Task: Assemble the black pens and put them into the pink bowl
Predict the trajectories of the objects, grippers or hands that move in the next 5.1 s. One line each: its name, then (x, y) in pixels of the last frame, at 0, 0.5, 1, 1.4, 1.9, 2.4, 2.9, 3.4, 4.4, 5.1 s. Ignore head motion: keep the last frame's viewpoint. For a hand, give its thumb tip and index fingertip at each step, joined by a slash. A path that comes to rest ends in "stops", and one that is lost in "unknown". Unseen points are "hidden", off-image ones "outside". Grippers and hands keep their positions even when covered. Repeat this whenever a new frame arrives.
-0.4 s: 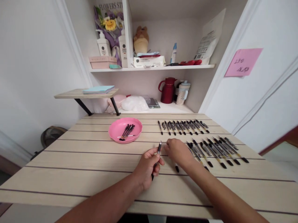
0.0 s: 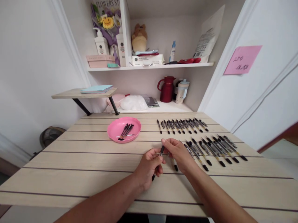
black pen: (158, 162) (158, 164) (158, 165) (158, 161) (155, 148) (158, 144) (161, 142) (162, 157) (166, 156) (165, 156)
left hand: (165, 157)/(164, 152) (163, 156)/(166, 154) (164, 157)/(165, 156) (163, 153)/(165, 153) (159, 144)/(162, 141) (165, 141)/(164, 142) (163, 142)/(164, 145) (166, 153)/(164, 156) (169, 150)/(164, 144) (168, 150)/(164, 144)
right hand: (163, 140)/(165, 148) (164, 142)/(164, 148) (164, 142)/(164, 148) (164, 140)/(162, 143) (173, 134)/(174, 134) (177, 161)/(172, 162) (174, 159)/(175, 161) (177, 162)/(178, 165) (177, 160)/(176, 163) (173, 158)/(174, 162)

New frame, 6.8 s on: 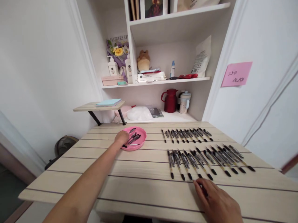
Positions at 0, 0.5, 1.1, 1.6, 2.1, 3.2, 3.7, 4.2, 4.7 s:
black pen: hidden (171, 154) (167, 148) (157, 149) (154, 148) (157, 149) stops
clear pen cap with black clip: hidden (173, 142) (181, 132) (173, 130) hidden (161, 135) stops
right hand: (201, 191)/(196, 185) (175, 140)/(169, 141) (183, 129)/(181, 131) (171, 131)/(171, 132) (160, 132)/(158, 133) (160, 132)/(160, 137) (160, 134)/(160, 137) (158, 135)/(158, 137) (157, 134)/(159, 138)

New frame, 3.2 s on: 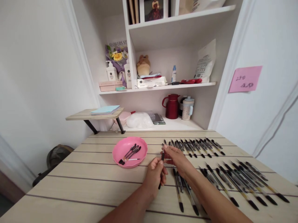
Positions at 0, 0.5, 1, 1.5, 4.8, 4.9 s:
black pen: (161, 169) (162, 169) (161, 169) (160, 169) (161, 149) (161, 149)
left hand: (163, 161)/(165, 164) (164, 161)/(166, 164) (163, 159)/(164, 163) (162, 159)/(163, 164) (135, 148)/(133, 146) (134, 150)/(132, 148)
right hand: (164, 147)/(164, 153) (164, 150)/(164, 153) (162, 150)/(162, 153) (160, 148)/(162, 153) (178, 179)/(182, 185) (178, 180)/(181, 186)

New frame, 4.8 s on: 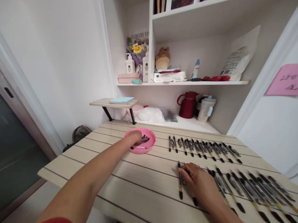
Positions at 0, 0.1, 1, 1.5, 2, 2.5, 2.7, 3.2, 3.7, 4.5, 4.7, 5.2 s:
black pen: (141, 141) (140, 140) (175, 172) (160, 162) (151, 151) (152, 150) (152, 151) (158, 156) (160, 157) (158, 159) (159, 157) (156, 157)
clear pen cap with black clip: hidden hidden (181, 161) (185, 145) (170, 135) hidden hidden hidden hidden hidden hidden (167, 143)
left hand: (144, 137)/(143, 136) (143, 138)/(141, 137) (181, 169)/(184, 164) (166, 155)/(167, 154) (153, 144)/(154, 144) (153, 145)/(155, 142) (154, 146)/(156, 144) (162, 152)/(163, 150) (163, 153)/(165, 151) (162, 153)/(165, 152) (162, 152)/(164, 151) (160, 151)/(162, 151)
right hand: (182, 170)/(185, 177) (181, 170)/(184, 177) (181, 151)/(176, 152) (187, 139)/(182, 140) (168, 136)/(170, 138) (165, 143)/(164, 141) (165, 140)/(164, 139) (166, 140)/(168, 146) (165, 141)/(164, 146) (162, 143)/(164, 147) (162, 143)/(163, 146) (167, 137)/(168, 139)

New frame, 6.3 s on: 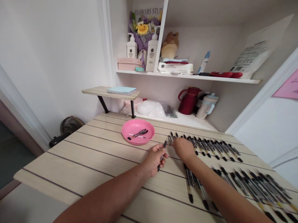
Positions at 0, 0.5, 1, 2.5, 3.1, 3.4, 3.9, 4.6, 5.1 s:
black pen: (162, 155) (164, 146) (166, 139) (168, 140) stops
black pen: hidden hidden hidden (165, 135) (206, 177) (204, 182) (178, 170) (166, 169) (165, 167)
clear pen cap with black clip: hidden hidden hidden (175, 127) (216, 169) (221, 166) (217, 166) (184, 163) (179, 171)
right hand: (173, 144)/(175, 146) (190, 169)/(191, 176) (194, 167)/(193, 174) (198, 165)/(193, 166) (214, 159)/(204, 163) (222, 157)/(214, 159) (218, 156)/(208, 156) (185, 171)/(178, 162) (182, 171)/(177, 168)

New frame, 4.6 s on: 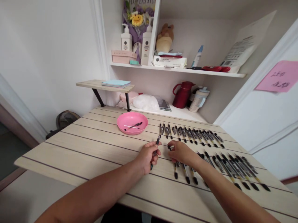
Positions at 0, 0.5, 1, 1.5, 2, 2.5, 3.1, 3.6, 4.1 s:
black pen: (155, 153) (155, 152) (158, 155) (158, 156) (158, 156) (159, 156) (158, 157) (158, 159) (157, 168)
clear pen cap with black clip: (171, 148) (166, 155) (168, 157) (168, 157) (168, 157) (168, 157) (168, 157) (168, 157) (170, 159)
left hand: (159, 147)/(161, 143) (159, 145)/(161, 143) (163, 146)/(165, 146) (165, 148)/(166, 150) (165, 148)/(165, 151) (165, 148)/(166, 151) (164, 148)/(165, 149) (162, 152)/(162, 152) (167, 156)/(170, 158)
right hand: (172, 155)/(167, 148) (170, 155)/(166, 153) (167, 139)/(166, 146) (165, 138)/(165, 142) (165, 139)/(165, 144) (166, 139)/(165, 141) (174, 135)/(175, 137) (178, 161)/(176, 161) (179, 168)/(174, 168)

